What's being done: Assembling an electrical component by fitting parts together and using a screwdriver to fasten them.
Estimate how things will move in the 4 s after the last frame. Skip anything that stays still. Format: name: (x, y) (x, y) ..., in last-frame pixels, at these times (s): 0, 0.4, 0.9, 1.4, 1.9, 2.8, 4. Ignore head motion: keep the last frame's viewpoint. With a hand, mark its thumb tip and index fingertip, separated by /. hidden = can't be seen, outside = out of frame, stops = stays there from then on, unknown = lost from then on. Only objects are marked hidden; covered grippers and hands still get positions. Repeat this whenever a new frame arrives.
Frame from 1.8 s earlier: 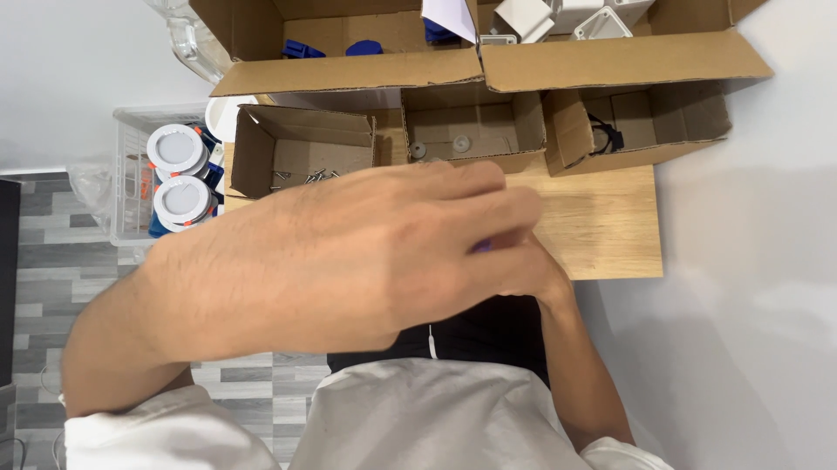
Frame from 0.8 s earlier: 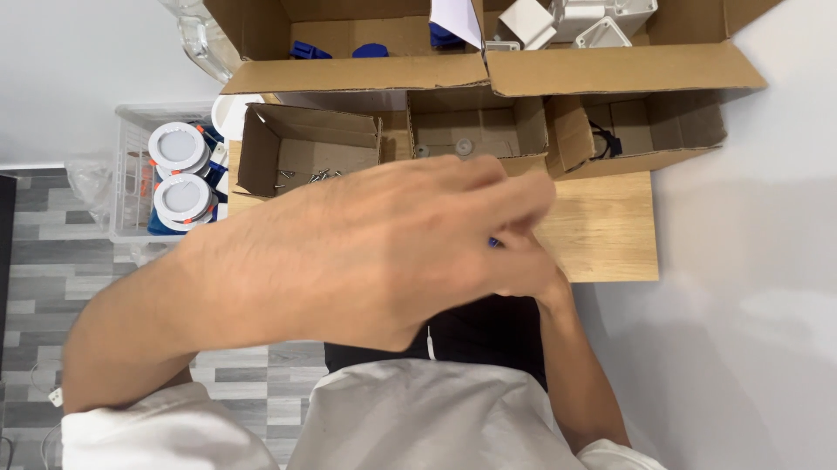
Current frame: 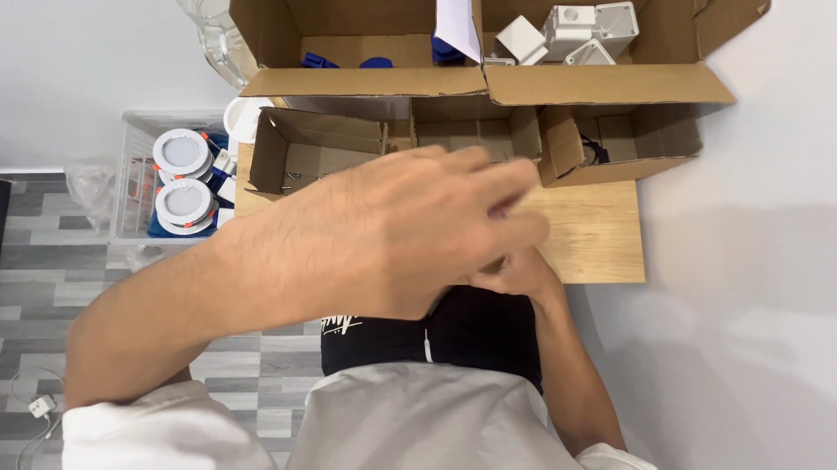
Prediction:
orange-handled screwdriver: (497, 211) (491, 195) (487, 199) (482, 203) (477, 208) (487, 194) (376, 238)
assembled white socket box with blue cap: (482, 249) (478, 252) (475, 246) (469, 247) (469, 251) (465, 215) (476, 237)
left hand: (480, 249)/(489, 245) (471, 240)/(481, 222) (480, 251)/(519, 178) (455, 218)/(472, 241) (476, 225)/(488, 188) (463, 211)/(508, 220) (391, 255)/(398, 244)
right hand: (461, 266)/(462, 226) (459, 265)/(461, 239) (459, 265)/(455, 232) (461, 266)/(458, 227) (458, 266)/(454, 222) (460, 262)/(450, 216) (464, 258)/(483, 213)

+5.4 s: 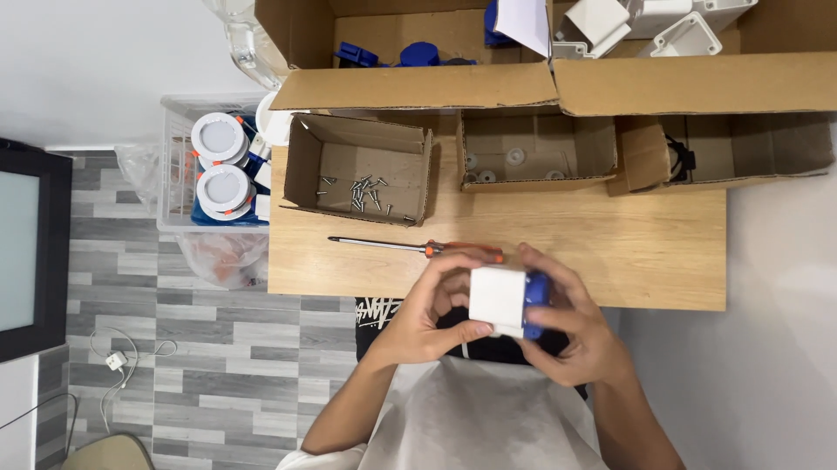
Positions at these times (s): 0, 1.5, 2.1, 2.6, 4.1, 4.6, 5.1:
assembled white socket box with blue cap: (507, 303) (502, 292) (497, 296) (504, 301) (138, 235) (269, 199) hidden
left hand: (488, 327)/(481, 266) (478, 342)/(464, 249) (484, 323)/(484, 283) (484, 335)/(476, 263) (44, 262)/(93, 221) (253, 193)/(243, 193) (139, 115)/(127, 111)
right hand: (515, 333)/(526, 310) (520, 316)/(535, 255) (508, 323)/(520, 253) (494, 328)/(528, 263) (572, 231)/(588, 212) (574, 226)/(584, 210) (554, 246)/(564, 227)

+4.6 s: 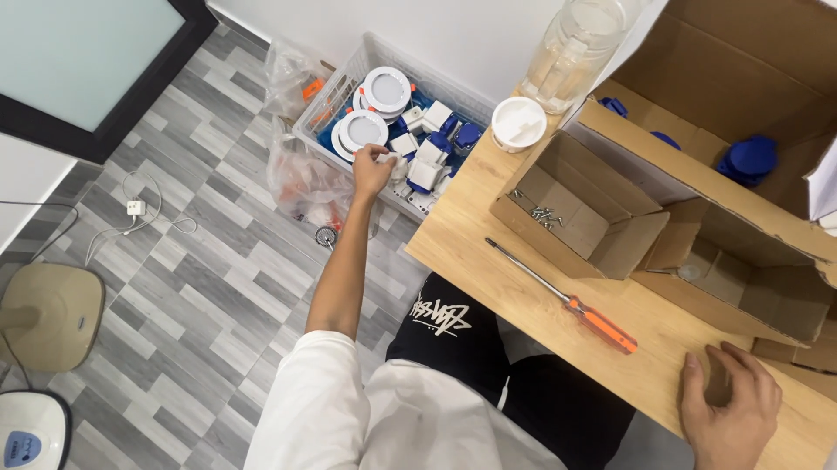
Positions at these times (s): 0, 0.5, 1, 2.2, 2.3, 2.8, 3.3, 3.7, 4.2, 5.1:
blue socket with black terminal back: (748, 159) (748, 159) (748, 159) (684, 201) (646, 284) (626, 419) (629, 384) (627, 380) (623, 383) (647, 373)
black rubber gasket: hidden hidden hidden hidden hidden hidden hidden (834, 346) outside (684, 412)
left hand: (396, 155)/(387, 149) (472, 64)/(469, 56) (759, 149)/(772, 113) (668, 243)/(718, 153) (630, 332)/(669, 255) (645, 452)/(669, 425) (651, 423)/(682, 389) (613, 397)/(657, 373) (626, 404)/(642, 375) (662, 409)/(677, 405)
right hand: (694, 357)/(711, 349) (677, 364)/(696, 353) (689, 371)/(705, 359) outside outside (819, 353)/(834, 354) (810, 330)/(830, 329) outside outside (698, 425)/(700, 425)

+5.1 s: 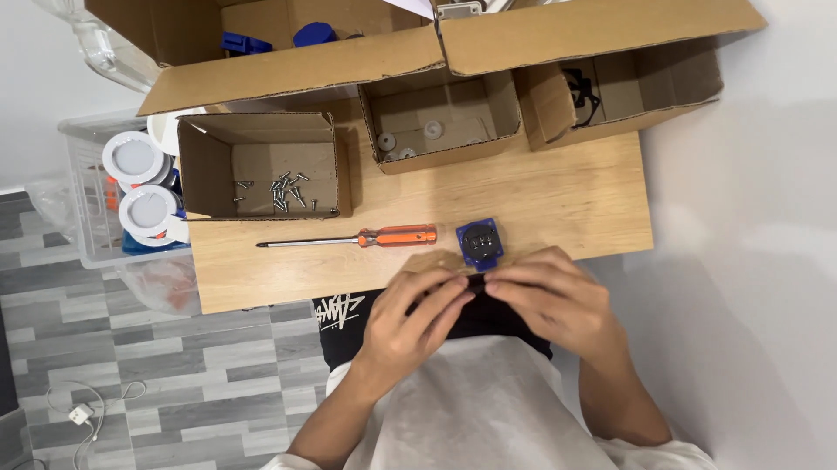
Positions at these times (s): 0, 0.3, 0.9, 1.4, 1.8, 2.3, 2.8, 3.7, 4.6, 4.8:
orange-handled screwdriver: (362, 239) (362, 239) (362, 239) (328, 248) (308, 249) stops
blue socket with black terminal back: (480, 244) (480, 244) (480, 244) (480, 244) (480, 244) (446, 242) (445, 241) (445, 242) (448, 248) (448, 248)
black rubber gasket: (476, 281) (483, 281) (499, 247) (494, 244) (490, 242) (465, 241) (445, 236) (442, 236) (445, 245) (445, 247)
left hand: (468, 287)/(467, 280) (467, 277)/(477, 278) (485, 274)/(463, 211) (381, 251)/(376, 228) (470, 282)/(443, 228) (450, 271)/(427, 214) (446, 270)/(424, 216) (430, 253)/(432, 243) (428, 261)/(434, 261) (429, 263)/(437, 263)
right hand: (494, 282)/(485, 287) (503, 282)/(496, 286) (516, 255)/(514, 257) (510, 253)/(507, 256) (506, 253)/(506, 254) (480, 250)/(475, 253) (460, 245)/(453, 248) (456, 244)/(451, 243) (461, 250)/(458, 247) (460, 254)/(457, 252)

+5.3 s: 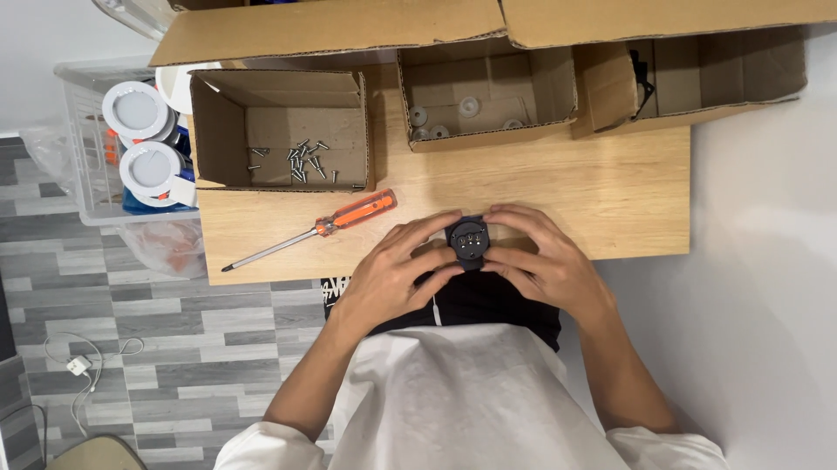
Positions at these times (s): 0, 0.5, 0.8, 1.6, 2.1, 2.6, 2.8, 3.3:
blue socket with black terminal back: (468, 242) (468, 242) (465, 241) (456, 237) (458, 243) (454, 238) (453, 234) (433, 233)
black rubber gasket: (468, 242) (468, 242) (465, 241) (457, 240) (459, 246) (455, 241) (453, 235) (433, 233)
left hand: (460, 269)/(457, 261) (463, 274)/(453, 231) (464, 268)/(452, 226) (461, 268)/(448, 219) (440, 238)/(448, 227) (439, 257)/(457, 218) (438, 252)/(453, 215) (425, 254)/(425, 208)
right hand: (482, 259)/(483, 254) (477, 264)/(476, 263) (482, 264)/(479, 259) (476, 222)/(475, 218) (480, 231)/(479, 224) (482, 230)/(476, 220) (496, 204)/(492, 192) outside

